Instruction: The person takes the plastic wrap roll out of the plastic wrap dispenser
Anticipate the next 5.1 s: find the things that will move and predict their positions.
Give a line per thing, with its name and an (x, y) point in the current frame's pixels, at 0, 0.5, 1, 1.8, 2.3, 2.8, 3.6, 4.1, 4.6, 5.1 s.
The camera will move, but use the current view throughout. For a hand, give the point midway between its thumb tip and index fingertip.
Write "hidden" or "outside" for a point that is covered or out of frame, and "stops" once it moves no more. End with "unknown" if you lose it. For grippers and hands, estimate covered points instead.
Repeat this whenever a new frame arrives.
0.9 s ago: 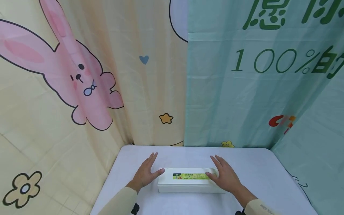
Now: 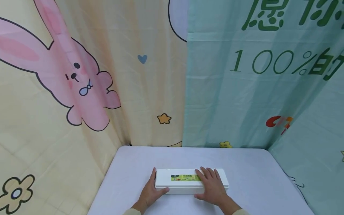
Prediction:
left hand: (160, 178) (163, 185) stops
right hand: (194, 184) (193, 185) (196, 184) (196, 183) (196, 184) (197, 184) (196, 179) (197, 176) (200, 178) (201, 178)

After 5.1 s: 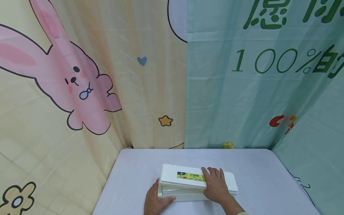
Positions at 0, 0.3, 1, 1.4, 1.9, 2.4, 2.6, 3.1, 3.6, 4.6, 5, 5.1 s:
white dispenser lid with green label: (198, 177) (199, 178) (209, 177) (214, 178) (219, 178) (227, 179) (231, 179) (240, 182) (250, 184) hidden hidden hidden
right hand: (204, 181) (204, 181) (214, 182) (219, 183) (224, 184) (232, 184) (235, 186) (244, 189) (255, 195) unknown

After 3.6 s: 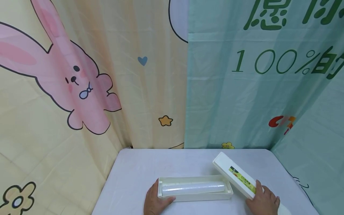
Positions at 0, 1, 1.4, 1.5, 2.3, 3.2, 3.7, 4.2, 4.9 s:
white dispenser lid with green label: (250, 185) hidden hidden hidden (278, 193) stops

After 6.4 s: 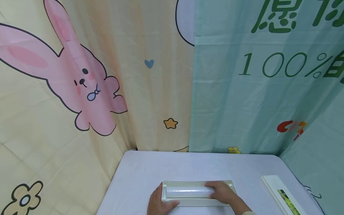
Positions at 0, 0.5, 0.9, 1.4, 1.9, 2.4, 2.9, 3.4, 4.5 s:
clear plastic wrap roll: (198, 192) (197, 191) (198, 191) (198, 190) (199, 190) (200, 189) (203, 190) (204, 190) (208, 183)
right hand: (206, 194) (206, 193) (207, 192) (208, 191) (209, 190) (211, 189) (214, 191) (215, 192) (220, 189)

